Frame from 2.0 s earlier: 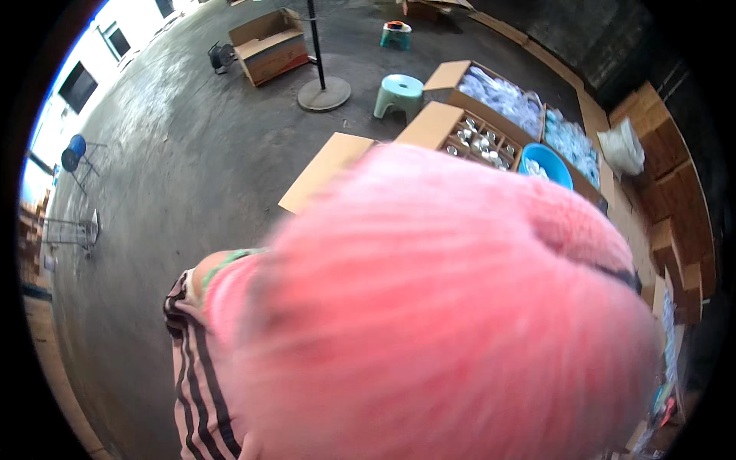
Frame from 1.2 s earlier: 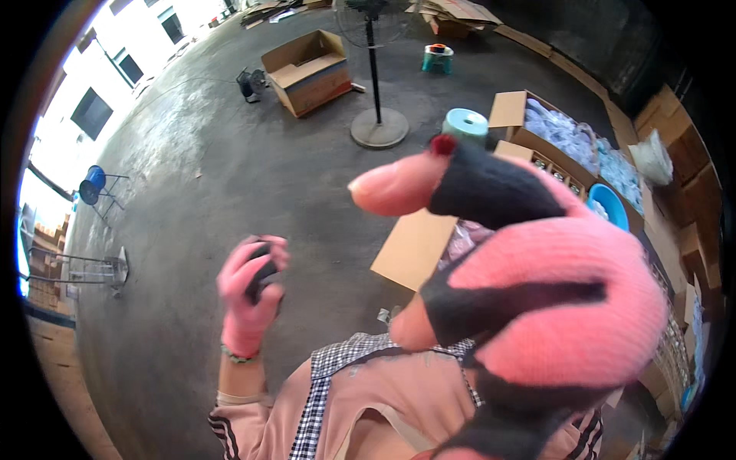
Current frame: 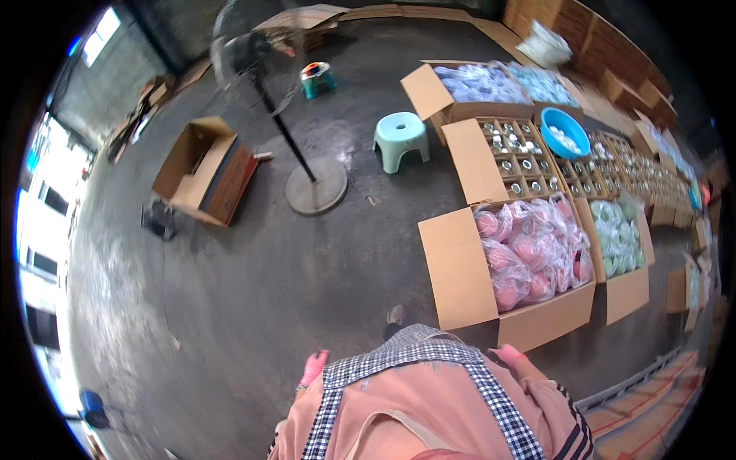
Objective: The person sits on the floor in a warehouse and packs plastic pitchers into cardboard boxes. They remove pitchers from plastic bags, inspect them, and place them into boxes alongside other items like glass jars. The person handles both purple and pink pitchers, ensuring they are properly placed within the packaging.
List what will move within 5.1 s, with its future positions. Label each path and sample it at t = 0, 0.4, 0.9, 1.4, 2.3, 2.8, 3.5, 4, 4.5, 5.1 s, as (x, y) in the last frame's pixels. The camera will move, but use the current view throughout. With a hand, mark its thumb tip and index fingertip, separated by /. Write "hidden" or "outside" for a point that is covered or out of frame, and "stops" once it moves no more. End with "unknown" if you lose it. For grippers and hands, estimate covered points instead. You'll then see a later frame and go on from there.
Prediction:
light teal plastic stool: (400, 137) (400, 137) (400, 137) (400, 137) (393, 152) (407, 181) (408, 172) hidden hidden hidden
left hand: (327, 350)/(327, 356) (345, 278)/(336, 281) (365, 207)/(355, 207) (401, 153)/(394, 155) (387, 161)/(383, 153) (389, 184)/(396, 187) (408, 185)/(409, 190) (414, 187)/(415, 190) (451, 159)/(456, 155) (450, 148)/(445, 156)
right hand: (488, 351)/(494, 353) (468, 293)/(467, 300) (457, 257)/(457, 269) (475, 233)/(462, 245) (478, 263)/(469, 273) (454, 259)/(458, 273) (462, 255)/(445, 268) (472, 256)/(467, 269) (474, 257)/(463, 265) (468, 251)/(458, 264)

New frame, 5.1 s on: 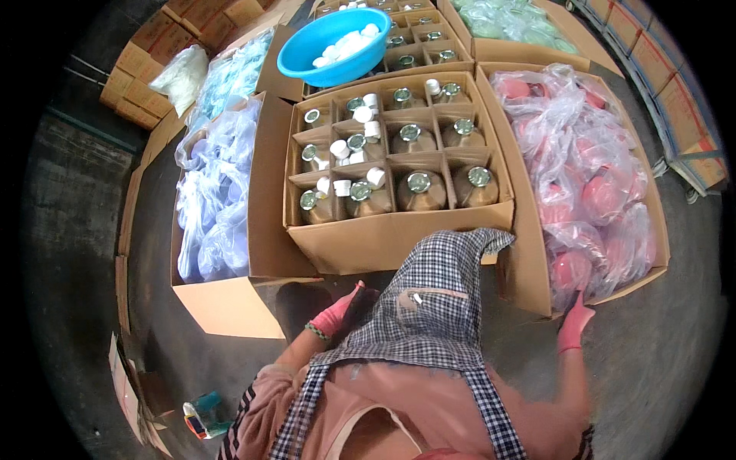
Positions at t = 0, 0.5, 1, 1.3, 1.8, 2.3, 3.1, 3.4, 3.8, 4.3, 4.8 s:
cardboard box of pink pitchers: (575, 184) (578, 181) (568, 163) stops
white plastic cap: (323, 185) (323, 185) (323, 185) (324, 186) hidden hidden hidden hidden hidden (303, 197) (303, 197)
white plastic cap: (343, 187) (343, 187) (343, 187) (335, 187) (323, 186) (327, 188) (327, 187) (329, 188) (327, 181) (370, 195) (364, 193)
white plastic cap: (376, 177) (376, 177) (376, 177) (376, 177) (400, 175) (430, 173) (422, 177) (419, 178) stops
white plastic cap: (357, 158) (357, 158) (357, 158) (357, 158) (357, 158) (357, 158) (357, 158) (357, 158) (408, 158) (480, 164) (475, 164)
left hand: (363, 286)/(379, 297) (387, 301)/(387, 284) (340, 204)/(334, 189) (350, 197)/(352, 177) (317, 211)/(313, 194) (329, 204)/(318, 193) (327, 199)/(318, 193) (331, 201)/(323, 185) (334, 190)/(323, 172) (375, 206)/(373, 186) (378, 202)/(366, 183)
right hand: (577, 289)/(580, 300) (577, 304)/(592, 311) (415, 218)/(417, 201) (388, 207)/(389, 197) (379, 183)/(376, 175) (438, 177)/(441, 162) (410, 190)/(418, 183) (392, 173)/(399, 158) (354, 164)/(373, 157) (484, 178)/(492, 158) (469, 192)/(478, 169)

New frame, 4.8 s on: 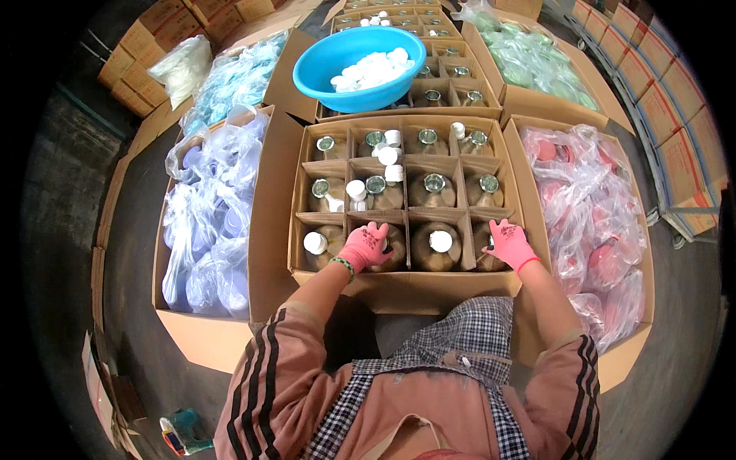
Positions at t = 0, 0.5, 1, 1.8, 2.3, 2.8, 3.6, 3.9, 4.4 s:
white plastic cap: (388, 155) (388, 155) (388, 155) hidden hidden (490, 182) stops
left hand: (393, 254)/(381, 230) (366, 202)/(363, 185) (335, 193)/(320, 175) (336, 191)/(320, 179) (344, 211)/(343, 204) (348, 215)/(349, 198) (374, 215)/(359, 204) (377, 206)/(364, 193) (392, 198)/(379, 167)
right hand: (486, 251)/(496, 228) (488, 233)/(497, 231) (382, 160)/(396, 138) (475, 187)/(490, 167) (484, 179)/(497, 172) (397, 178)/(392, 168) (422, 185)/(437, 182) (423, 178)/(438, 177) (393, 179)/(392, 171)

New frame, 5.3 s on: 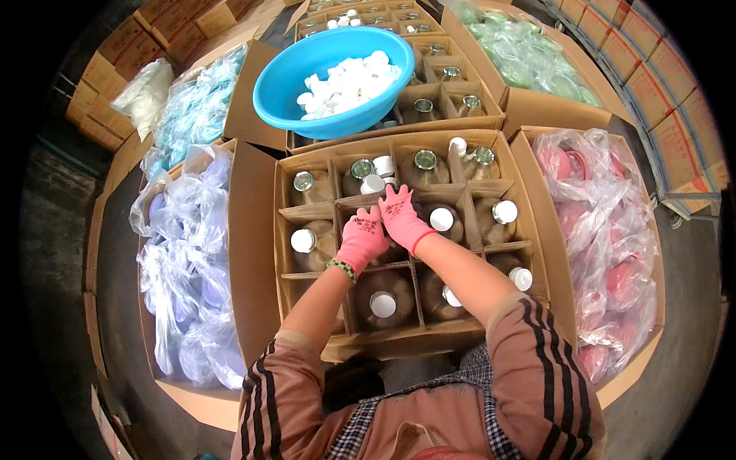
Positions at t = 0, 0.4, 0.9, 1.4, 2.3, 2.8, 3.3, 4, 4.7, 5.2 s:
white plastic cap: (389, 187) (392, 197) hidden hidden hidden (484, 153) stops
white plastic cap: (373, 184) (373, 184) (372, 179) (302, 181) stops
white plastic cap: (383, 166) (383, 166) (383, 166) (383, 166) (389, 164) (336, 158) hidden hidden (359, 168) (359, 168)
white plastic cap: (458, 146) (458, 146) (458, 146) (458, 146) (468, 139) (419, 158) (421, 159) stops
white plastic cap: hidden hidden (384, 187) (384, 187) (384, 187) (384, 187) (384, 187) (379, 156) (373, 118) hidden
left hand: (387, 234)/(373, 212) (386, 235)/(368, 208) (384, 182)/(364, 178) (302, 183)/(298, 174) (388, 171)/(381, 156) (351, 160)/(328, 146) (377, 172)/(371, 157) (396, 171)/(386, 157) (368, 110)/(362, 108) (315, 100)/(315, 99)
right hand: (387, 211)/(384, 200) (391, 210)/(401, 183) (468, 154)/(480, 140) (468, 149)/(478, 143) (468, 147)/(478, 130) (414, 165)/(420, 146) (409, 158)/(423, 147) (405, 335)/(407, 321) (387, 347)/(387, 329) (397, 350)/(397, 329)

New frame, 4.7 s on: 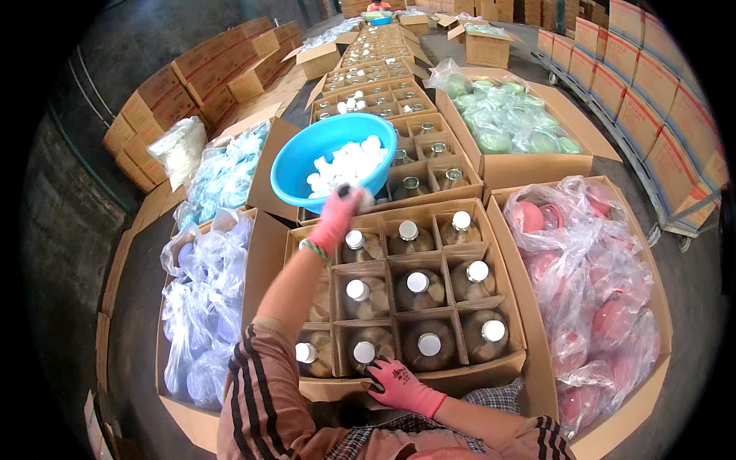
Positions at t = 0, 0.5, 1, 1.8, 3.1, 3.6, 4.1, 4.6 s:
blue plastic basin of white caps: (335, 160) (346, 156) (354, 150) stops
cardboard box of purple pitchers: (213, 316) (213, 316) (213, 316) (218, 344) (235, 382) stops
clear plastic bag: hidden hidden hidden (169, 377) (189, 403) (206, 399) (270, 415) (357, 389)
left hand: (359, 191)/(357, 188) (325, 179)/(326, 178) (306, 352)/(299, 329) (257, 432)/(249, 434) (195, 419)/(191, 419) (201, 402)/(199, 401) outside/(297, 447) (215, 406)/(212, 405)
right hand: (367, 386)/(369, 371) (377, 390)/(379, 373) (360, 387)/(362, 371) (423, 406)/(429, 392) (439, 391)/(445, 379) (408, 394)/(416, 381) (363, 429)/(358, 395) (420, 440)/(411, 424)

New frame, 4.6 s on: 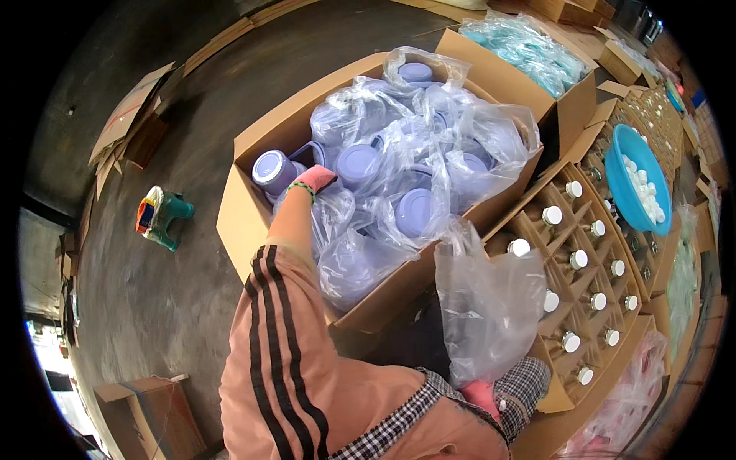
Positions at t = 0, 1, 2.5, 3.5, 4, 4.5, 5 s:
purple plastic pitcher: (277, 175) (440, 195) (591, 397) (571, 422) (573, 428) (603, 427) (568, 382)
clear plastic bag: (489, 305) (495, 324) (525, 452) stops
left hand: (330, 177)/(323, 172) outside (537, 363)/(556, 205) (489, 401)/(512, 336) (464, 406)/(495, 379) (474, 417)/(523, 398) (490, 361)/(493, 341)
right hand: (466, 382)/(475, 365) (476, 396)/(478, 379) (550, 420)/(582, 414) (528, 445)/(543, 437) (520, 450)/(539, 448) (576, 444)/(587, 444) (493, 409)/(500, 398)

